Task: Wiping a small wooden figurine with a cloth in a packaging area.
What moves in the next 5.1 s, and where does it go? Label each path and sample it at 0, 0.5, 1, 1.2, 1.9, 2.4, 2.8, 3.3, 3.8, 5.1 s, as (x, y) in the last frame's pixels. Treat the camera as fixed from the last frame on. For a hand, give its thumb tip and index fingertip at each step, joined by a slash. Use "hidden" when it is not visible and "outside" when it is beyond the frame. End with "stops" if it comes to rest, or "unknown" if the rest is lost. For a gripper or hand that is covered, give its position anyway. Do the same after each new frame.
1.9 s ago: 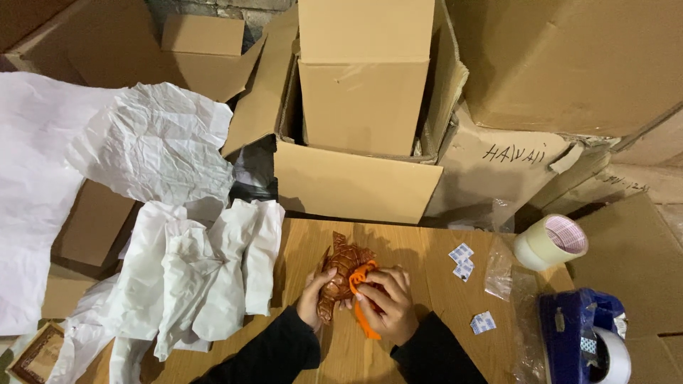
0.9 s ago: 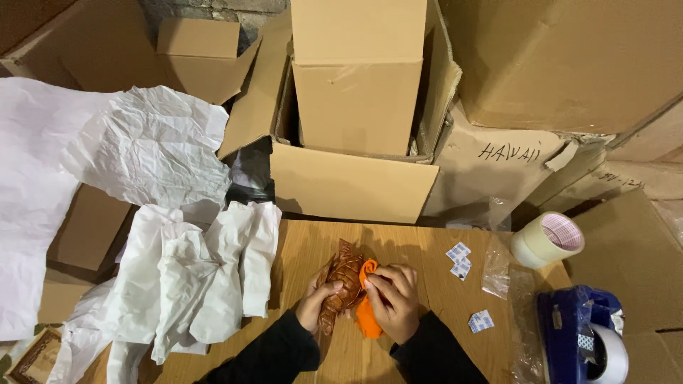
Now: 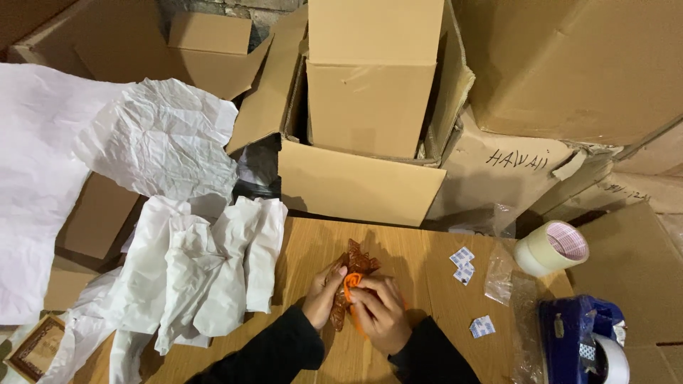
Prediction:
carved wooden turtle figurine: (350, 277) (349, 275) (342, 267) (341, 266) (344, 270) (350, 270) (355, 270) (355, 266) (346, 266) (344, 279)
orange cloth: (354, 290) (346, 286) (357, 294) (359, 295) (359, 299) (366, 298) (358, 290) (357, 283) (364, 299) (355, 274)
left hand: (344, 266)/(350, 276) (338, 261)/(355, 266) (323, 256)/(346, 251) (321, 256)/(346, 248) (325, 258)/(347, 253) (333, 267)/(350, 250) (342, 271)/(356, 255) (339, 271)/(348, 253) (328, 265)/(342, 245) (335, 263)/(358, 262)
right hand: (355, 295)/(351, 291) (349, 296)/(347, 290) (358, 287)/(356, 285) (363, 285)/(360, 281) (363, 286)/(362, 285) (369, 283)/(368, 278) (359, 288)/(357, 282) (357, 290)/(355, 287) (366, 285)/(365, 283) (355, 297)/(348, 280)

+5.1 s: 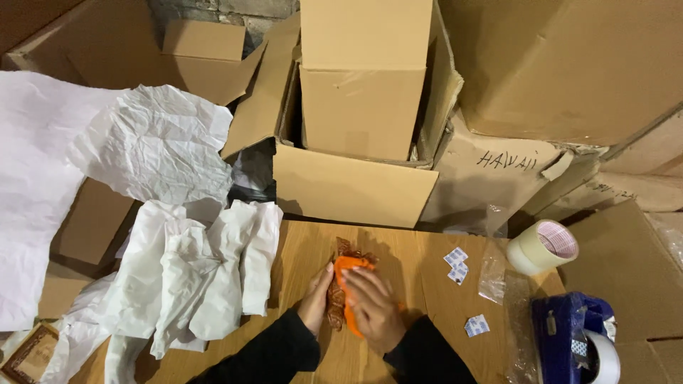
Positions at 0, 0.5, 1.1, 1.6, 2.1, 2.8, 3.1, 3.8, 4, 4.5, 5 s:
carved wooden turtle figurine: (339, 281) (342, 292) (339, 291) (339, 286) (339, 293) (347, 295) (342, 293) (332, 290) (338, 287) (331, 280) (344, 285)
orange cloth: (350, 275) (354, 277) (348, 289) (341, 285) (349, 274) (358, 273) (349, 282) (344, 270) (358, 270) (353, 269) (372, 296)
left hand: (331, 265)/(353, 264) (329, 271)/(354, 271) (327, 272)/(354, 275) (322, 265)/(355, 275) (327, 271)/(357, 274) (338, 276)/(358, 269) (329, 271)/(357, 281) (321, 261)/(347, 259) (321, 264)/(346, 257) (311, 261)/(330, 254) (324, 267)/(347, 262)
right hand: (350, 299)/(343, 282) (355, 296)/(349, 282) (345, 308)/(345, 298) (349, 305)/(338, 293) (348, 305)/(341, 281) (362, 290)/(354, 265) (350, 314)/(367, 299) (345, 297)/(337, 277) (357, 288)/(357, 261) (348, 295)/(345, 267) (376, 271)/(370, 263)

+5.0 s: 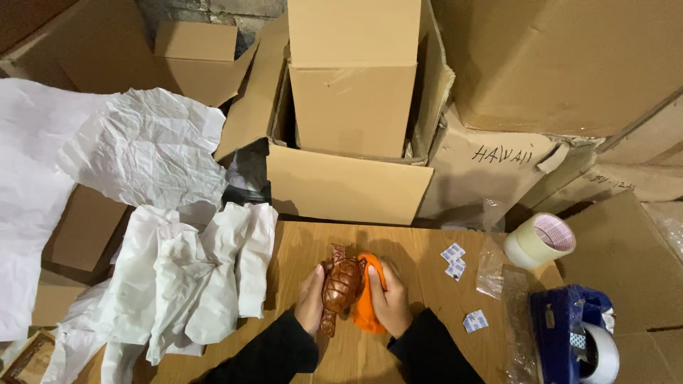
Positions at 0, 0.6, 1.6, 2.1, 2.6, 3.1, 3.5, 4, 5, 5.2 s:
carved wooden turtle figurine: (340, 285) (343, 286) (345, 293) (348, 298) (348, 300) (346, 299) (345, 292) (347, 295) stops
left hand: (320, 267)/(344, 262) (327, 266)/(348, 263) (331, 269)/(352, 262) (337, 272)/(356, 281) (336, 273)/(353, 283) (335, 271)/(348, 280) (332, 267)/(353, 271) (336, 269)/(355, 275) (337, 269)/(350, 282) (336, 270)/(353, 275)
right hand: (372, 270)/(366, 262) (377, 263)/(374, 274) (376, 271)/(357, 259) (370, 270)/(373, 271) (370, 274)/(376, 275) (368, 275)/(372, 271) (368, 267)/(365, 260) (370, 267)/(371, 264) (368, 270)/(378, 272) (370, 277)/(384, 275)

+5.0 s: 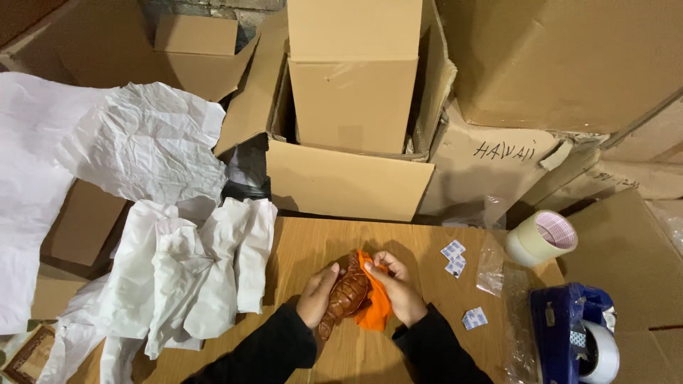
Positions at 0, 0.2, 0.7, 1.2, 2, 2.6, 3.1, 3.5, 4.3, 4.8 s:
carved wooden turtle figurine: (348, 292) (347, 294) (338, 278) (342, 280) (341, 282) (340, 283) (339, 284) (340, 284) (348, 289) (348, 289)
left hand: (336, 266)/(350, 278) (336, 267)/(353, 271) (320, 257)/(344, 260) (324, 259)/(345, 265) (324, 260)/(346, 260) (323, 261)/(334, 275) (324, 263)/(341, 264) (324, 263)/(339, 264) (333, 273)/(341, 274) (334, 273)/(341, 276)
right hand: (368, 267)/(378, 269) (370, 273)/(384, 271) (380, 261)/(385, 262) (372, 263)/(373, 264) (368, 265)/(363, 259) (366, 268)/(361, 258) (365, 266)/(359, 257) (366, 267)/(362, 259) (371, 265)/(375, 268) (372, 264)/(377, 265)

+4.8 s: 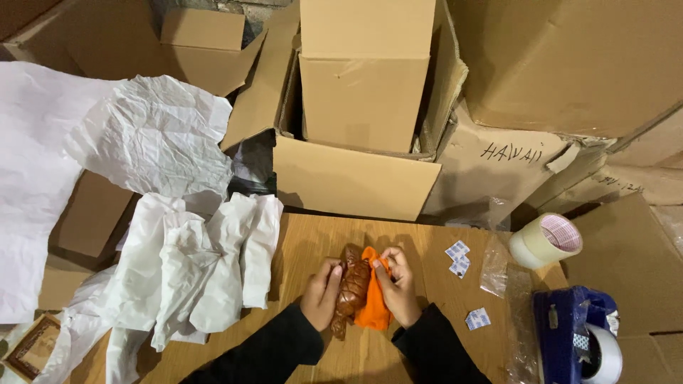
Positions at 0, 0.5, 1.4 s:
left hand: (339, 270)/(346, 273) (333, 264)/(341, 270) (326, 258)/(331, 270)

